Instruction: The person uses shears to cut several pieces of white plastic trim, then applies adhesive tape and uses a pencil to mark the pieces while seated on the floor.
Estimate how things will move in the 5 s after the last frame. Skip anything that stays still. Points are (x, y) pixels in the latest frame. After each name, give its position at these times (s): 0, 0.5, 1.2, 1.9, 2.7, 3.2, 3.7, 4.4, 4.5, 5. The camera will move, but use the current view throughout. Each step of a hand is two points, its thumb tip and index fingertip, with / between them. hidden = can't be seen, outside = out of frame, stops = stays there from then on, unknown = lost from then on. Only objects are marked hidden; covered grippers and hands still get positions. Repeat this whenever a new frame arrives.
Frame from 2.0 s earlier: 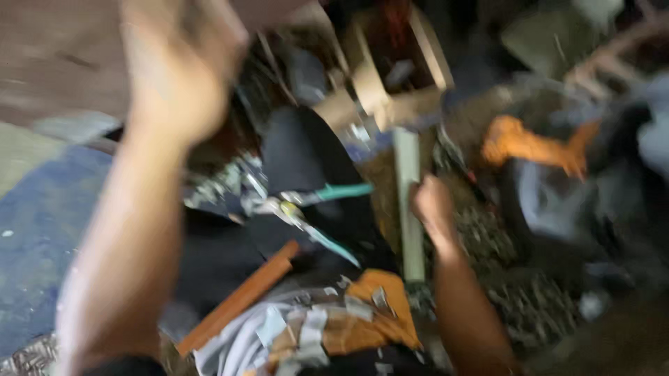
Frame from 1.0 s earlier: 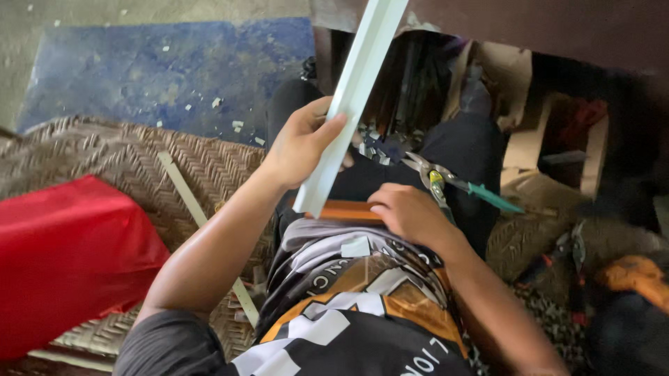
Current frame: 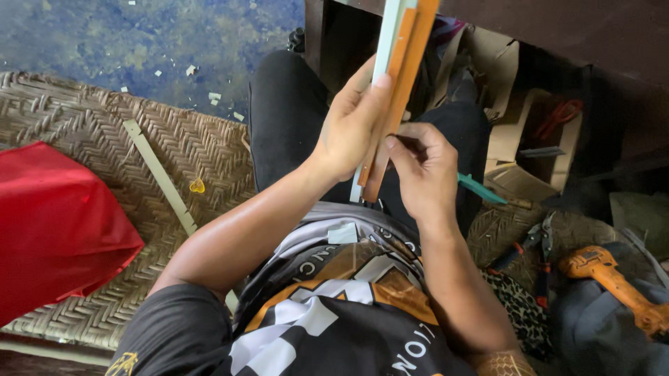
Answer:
white trim channel: (383, 73) (439, 61) (478, 134) (484, 140) (499, 147) (491, 148) (464, 154) (371, 132) (364, 141) (371, 190)
orange wood-grain trim piece: (400, 94) (403, 112) (434, 131) (448, 138) (464, 146) (453, 150) (413, 161) (325, 144) (324, 152) (338, 196)
left hand: (377, 76)/(390, 50) (392, 113)/(397, 80) (340, 121)/(335, 98) (356, 124)/(349, 101) (372, 134)/(364, 104) (376, 145)/(347, 79) (430, 172)/(453, 145) (360, 138)/(361, 131) (358, 148)/(359, 142) (364, 192)/(372, 183)
right hand: (391, 137)/(395, 129) (430, 132)/(436, 113) (488, 150)/(493, 132) (492, 156)/(496, 139) (495, 158)/(506, 146) (487, 160)/(491, 147) (448, 165)/(442, 157) (588, 219)/(588, 214) (544, 234)/(546, 234) (511, 215)/(509, 215)

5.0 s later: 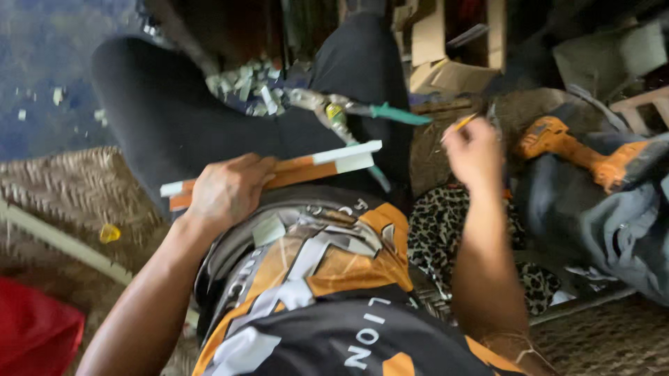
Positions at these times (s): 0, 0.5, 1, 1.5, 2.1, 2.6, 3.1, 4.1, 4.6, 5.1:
white trim channel: (276, 167) (269, 169) (268, 168) (268, 168) (267, 167) (268, 166) (267, 165) (258, 153) (258, 154) (261, 161)
orange wood-grain trim piece: (256, 182) (248, 182) (248, 180) (247, 179) (248, 178) (249, 178) (247, 177) (255, 160) (255, 162) (254, 168)
short yellow pencil: (461, 124) (328, 160) (321, 164) (324, 167) (328, 152) (348, 162) (348, 169) (107, 184) (114, 171) (131, 141)
left hand: (268, 173)/(273, 159) (268, 175)/(271, 161) (271, 175)/(274, 163) (270, 172)/(273, 162) (270, 171)/(274, 161) (269, 171)/(275, 160) (268, 171)/(274, 160) (289, 147)/(299, 134) (291, 150)/(297, 130) (303, 179)/(294, 173)
right hand: (445, 129)/(445, 129) (322, 161)/(320, 154) (318, 165)/(312, 155) (321, 170)/(315, 162) (323, 157)/(319, 147) (341, 165)/(336, 156) (344, 168)/(340, 165) (116, 192)/(98, 183) (114, 178)/(104, 167) (134, 151)/(131, 152)

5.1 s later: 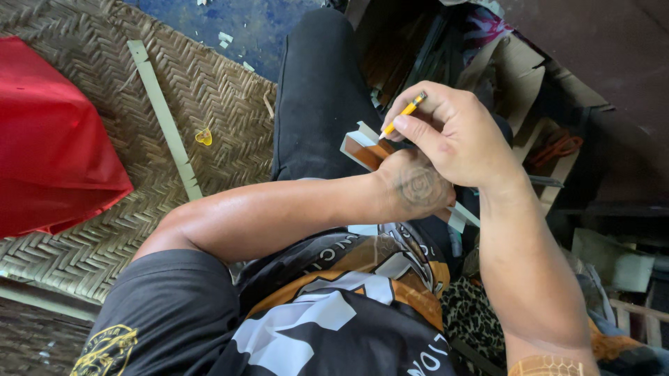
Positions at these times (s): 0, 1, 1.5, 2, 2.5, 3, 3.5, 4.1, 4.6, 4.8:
white trim channel: (408, 175) (406, 173) (405, 169) (404, 168) (404, 167) (406, 170) (407, 172) (438, 174) (434, 179) (436, 181)
orange wood-grain trim piece: (397, 178) (396, 176) (396, 173) (395, 172) (396, 171) (398, 173) (398, 175) (387, 171) (365, 166) (368, 169)
short yellow pencil: (403, 114) (386, 139) (377, 140) (380, 141) (379, 140) (378, 141) (423, 116) (540, 227) hidden hidden
left hand: (439, 211)/(428, 201) (433, 195)/(443, 188) (441, 189)/(453, 183) (441, 188)/(452, 182) (437, 190)/(449, 185) (434, 195)/(444, 191) (444, 191)/(447, 187) (417, 181)/(437, 165) (407, 180)/(421, 167) (410, 179)/(426, 165)
right hand: (398, 121)/(392, 120) (386, 146)/(381, 136) (379, 147)/(374, 134) (380, 148)/(374, 137) (377, 147)/(374, 137) (376, 146)/(372, 137) (416, 122)/(419, 116) (537, 219)/(543, 212) (503, 198)/(498, 190) (490, 193)/(483, 191)

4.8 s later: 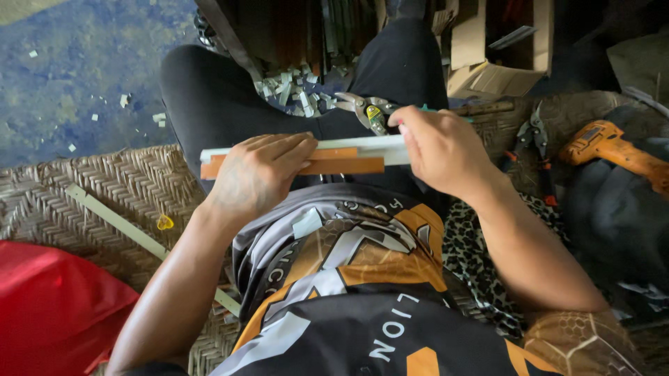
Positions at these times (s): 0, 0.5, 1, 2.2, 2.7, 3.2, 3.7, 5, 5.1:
white trim channel: (337, 148) (338, 96) (313, 151) (301, 126) (200, 42) outside (259, 61) (270, 72) (274, 73)
orange wood-grain trim piece: (295, 165) (299, 161) (313, 172) stops
shears with orange and blue handles: (531, 143) (531, 143) hidden hidden (377, 210) (389, 156) stops
left hand: (306, 163)/(311, 143) (325, 162)/(331, 136) (339, 154)/(331, 146) (301, 141)/(303, 122) (209, 76)/outside outside (288, 65)/(311, 40) (301, 80)/(329, 48) (301, 81)/(329, 52)
right hand: (402, 124)/(398, 125) (448, 95)/(440, 93) (542, 90)/(535, 87) (290, 111)/(276, 101) (316, 200)/(288, 186) (373, 204)/(355, 163) (368, 213)/(343, 161) (367, 211)/(344, 167) (366, 207)/(346, 173)

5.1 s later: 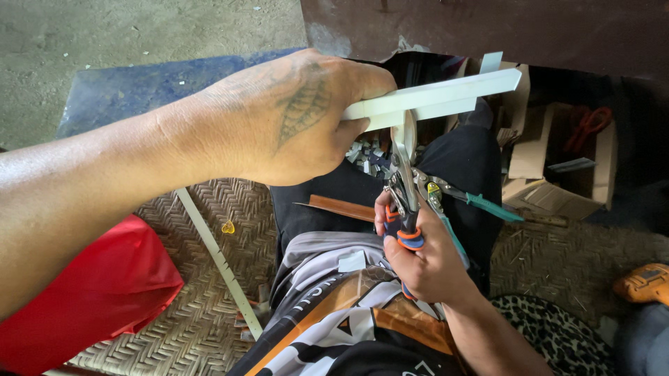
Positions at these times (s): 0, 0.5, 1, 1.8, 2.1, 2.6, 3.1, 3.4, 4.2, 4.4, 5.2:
white trim channel: (340, 118) (338, 121) (319, 102) (286, 120) (315, 129) (329, 124) (330, 128) (332, 140) (326, 174) (327, 173) (339, 88)
shears with orange and blue handles: (405, 190) (402, 186) (409, 181) (413, 178) (423, 179) (419, 171) (405, 195) (401, 200) (413, 214) (411, 210) (404, 188)
left hand: (356, 126)/(379, 111) (355, 128)/(375, 116) (348, 104)/(355, 84) (352, 113)/(318, 98) (355, 128)/(336, 124) (362, 126)/(335, 144) (362, 126)/(331, 140) (361, 140)/(339, 146) (376, 170)/(350, 170) (377, 170)/(351, 168) (312, 62)/(342, 60)
right hand: (390, 240)/(379, 207) (379, 219)/(382, 216) (393, 236)/(389, 191) (400, 228)/(390, 193) (415, 208)/(408, 178) (417, 208)/(410, 172) (402, 246)/(389, 208) (397, 252)/(382, 208) (400, 248)/(391, 223) (387, 231)/(392, 225) (389, 212)/(396, 187)

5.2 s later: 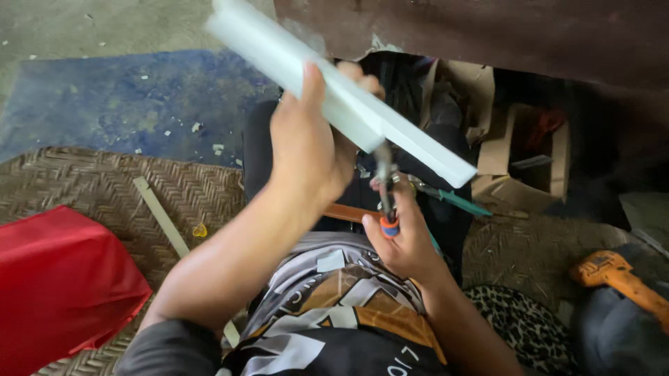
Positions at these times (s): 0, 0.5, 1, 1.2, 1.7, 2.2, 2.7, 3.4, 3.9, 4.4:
white trim channel: (329, 89) (395, 73) (445, 130) (441, 134) (441, 147) (436, 144) (429, 124) (424, 124) (395, 70) (349, 66)
shears with orange and blue handles: (386, 188) (393, 227) (376, 236) (377, 239) (377, 240) (375, 239) (379, 235) (376, 240) (398, 242) (391, 199)
left hand: (305, 62)/(333, 62) (427, 69)/(434, 23) (462, 154)/(480, 125) (461, 159)/(479, 138) (455, 168)/(482, 155) (447, 167)/(469, 160) (434, 143)/(460, 132) (435, 149)/(461, 82) (420, 73)/(431, 19) (348, 35)/(334, 14)
right hand: (372, 212)/(379, 187) (384, 255)/(372, 232) (368, 255)/(355, 233) (367, 252)/(356, 233) (362, 248)/(354, 233) (360, 248)/(353, 233) (362, 248)/(362, 235) (385, 266)/(364, 246) (403, 281)/(370, 252) (380, 240)/(378, 211)

